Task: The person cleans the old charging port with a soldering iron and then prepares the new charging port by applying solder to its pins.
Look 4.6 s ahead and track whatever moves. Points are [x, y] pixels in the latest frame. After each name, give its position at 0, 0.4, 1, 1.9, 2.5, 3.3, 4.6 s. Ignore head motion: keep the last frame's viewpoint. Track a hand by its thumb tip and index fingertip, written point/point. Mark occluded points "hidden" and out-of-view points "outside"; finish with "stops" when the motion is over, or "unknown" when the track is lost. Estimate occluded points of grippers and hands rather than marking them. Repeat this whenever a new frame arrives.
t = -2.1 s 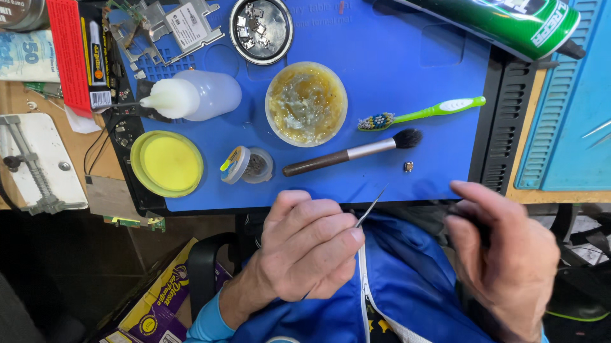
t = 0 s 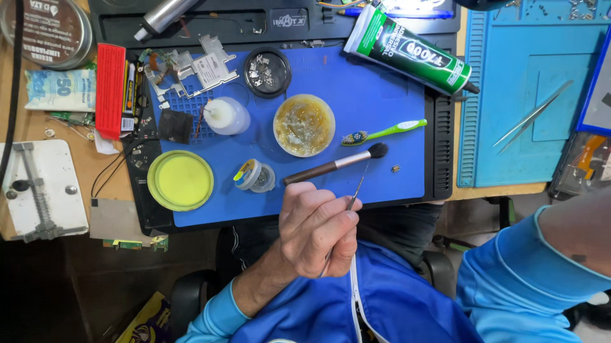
thin metal scalpel: [349, 208] [351, 204] [356, 195] [360, 197] [357, 202] [365, 205] [365, 202]
black tweezers: hidden hidden [427, 209] [416, 198] [419, 192] [414, 184] [410, 182]
small metal charging port: [395, 169] [395, 169] [395, 169] [395, 169] [395, 169] [379, 170] [375, 167]
black and yellow desk lamp: hidden [488, 42] [471, 11] stops
left hand: [350, 231]/[355, 223] [351, 223]/[355, 217] [354, 207]/[355, 214] [356, 203]/[360, 212] [358, 213]/[361, 216] [364, 219]/[364, 227] [367, 214]/[367, 224]

